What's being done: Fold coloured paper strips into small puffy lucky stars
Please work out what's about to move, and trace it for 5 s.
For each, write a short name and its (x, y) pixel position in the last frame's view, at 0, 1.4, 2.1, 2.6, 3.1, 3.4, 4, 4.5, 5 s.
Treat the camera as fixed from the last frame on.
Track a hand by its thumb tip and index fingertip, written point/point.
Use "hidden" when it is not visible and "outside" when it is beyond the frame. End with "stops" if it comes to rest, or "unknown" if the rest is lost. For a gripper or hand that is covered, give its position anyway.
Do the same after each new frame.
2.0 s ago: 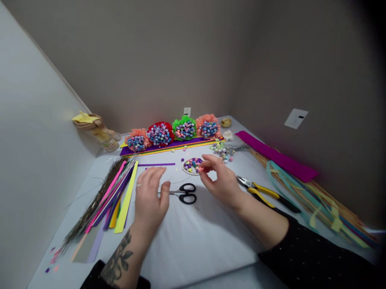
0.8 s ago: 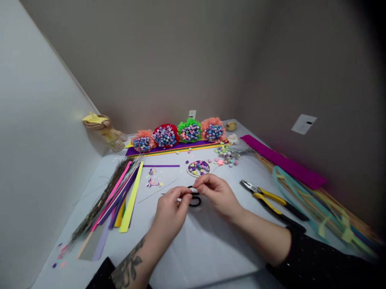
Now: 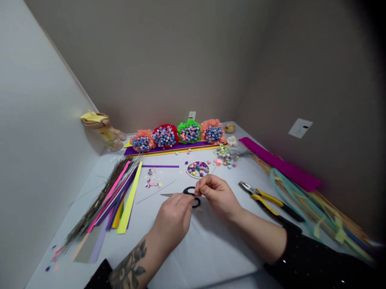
left hand: (190, 203)/(196, 201) (205, 219)/(207, 230) (215, 272)/(223, 284) (167, 266)/(172, 274) (136, 266)/(142, 255) (138, 267)/(144, 255) (127, 265)/(131, 256) (122, 271)/(127, 262) (103, 253)/(106, 246)
right hand: (200, 187)/(201, 189) (220, 212)/(220, 217) (235, 252)/(235, 260) (253, 147)/(248, 150) (239, 151)/(236, 153) (236, 153)/(234, 154) (241, 147)/(237, 148) (238, 155)/(231, 151) (235, 151)/(233, 151)

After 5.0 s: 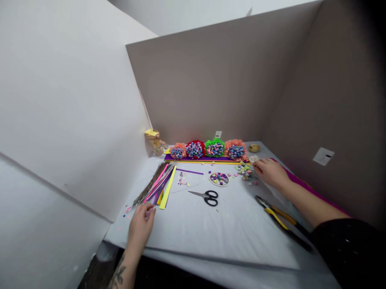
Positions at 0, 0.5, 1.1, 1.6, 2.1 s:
bundle of coloured paper strips: (159, 186) (165, 177) (150, 187) (155, 187) (153, 185)
left hand: (156, 211)/(156, 210) (166, 180)/(162, 175) (152, 176)/(153, 174) (157, 175)/(155, 176) (152, 151)/(152, 152)
right hand: (254, 166)/(253, 167) (197, 214)/(197, 217) (203, 206)/(200, 208) stops

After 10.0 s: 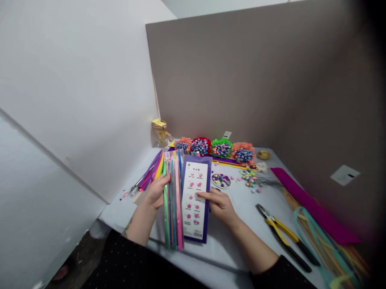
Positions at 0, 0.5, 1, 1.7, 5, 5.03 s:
purple illustrated star paper packet: (195, 199) (216, 201) (238, 202) (203, 209) (92, 280) (101, 277)
sleeve of pastel iridescent strips: (173, 204) (140, 195) (141, 195) (156, 205) (193, 197) (193, 197)
sleeve of dark metallic strips: (177, 158) (152, 175) (153, 178) (167, 184) (139, 259) (144, 259)
left hand: (174, 175)/(179, 170) (139, 168)/(141, 167) (140, 170)/(142, 170) (159, 179)/(156, 167) outside/(93, 248) (92, 288)/(98, 246)

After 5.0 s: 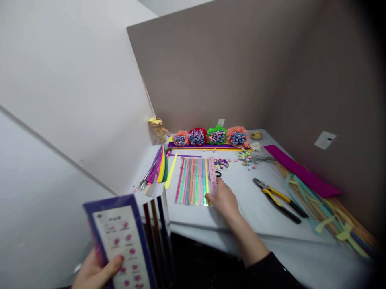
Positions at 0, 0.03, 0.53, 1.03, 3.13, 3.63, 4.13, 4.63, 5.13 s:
purple illustrated star paper packet: (122, 253) (129, 250) (143, 239) hidden (141, 157) stops
sleeve of pastel iridescent strips: (195, 181) (195, 181) (198, 183) (198, 183) (192, 185) (193, 183) (189, 177) (187, 180) (190, 187)
sleeve of dark metallic strips: (157, 233) (161, 232) (174, 232) (187, 190) hidden (143, 171) stops
left hand: (120, 258)/(117, 232) (124, 255)/(122, 230) (143, 240)/(138, 211) unknown
right hand: (211, 193)/(216, 180) (210, 192)/(215, 181) (174, 228)/(168, 223) (199, 178)/(203, 168) (213, 196)/(209, 192) (214, 196)/(209, 191) (214, 194)/(209, 189) (216, 196)/(214, 191) (220, 204)/(215, 200)

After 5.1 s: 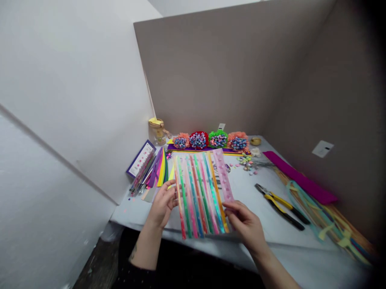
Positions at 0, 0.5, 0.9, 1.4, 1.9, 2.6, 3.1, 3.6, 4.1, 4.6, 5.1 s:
sleeve of pastel iridescent strips: (203, 193) (207, 203) (191, 214) (199, 217) (199, 217) (196, 243) (199, 227) (197, 231) (201, 233) (180, 213) (179, 209)
left hand: (177, 189)/(176, 184) (176, 184)/(175, 185) (185, 192)/(185, 188) (188, 195)/(193, 189) (189, 196)/(195, 188) (196, 199)/(200, 195) (197, 195)/(196, 192) (199, 197)/(202, 195) (193, 203)/(200, 206) (187, 186)/(191, 185) (201, 213)/(207, 203)
right hand: (228, 211)/(222, 206) (237, 219)/(231, 214) (223, 209)/(216, 202) (198, 191)/(194, 189) (200, 189)/(196, 194) (208, 194)/(203, 197) (219, 177)/(215, 178) (201, 196)/(199, 189) (214, 191)/(213, 198) (212, 191)/(214, 196) (218, 189)/(217, 192)

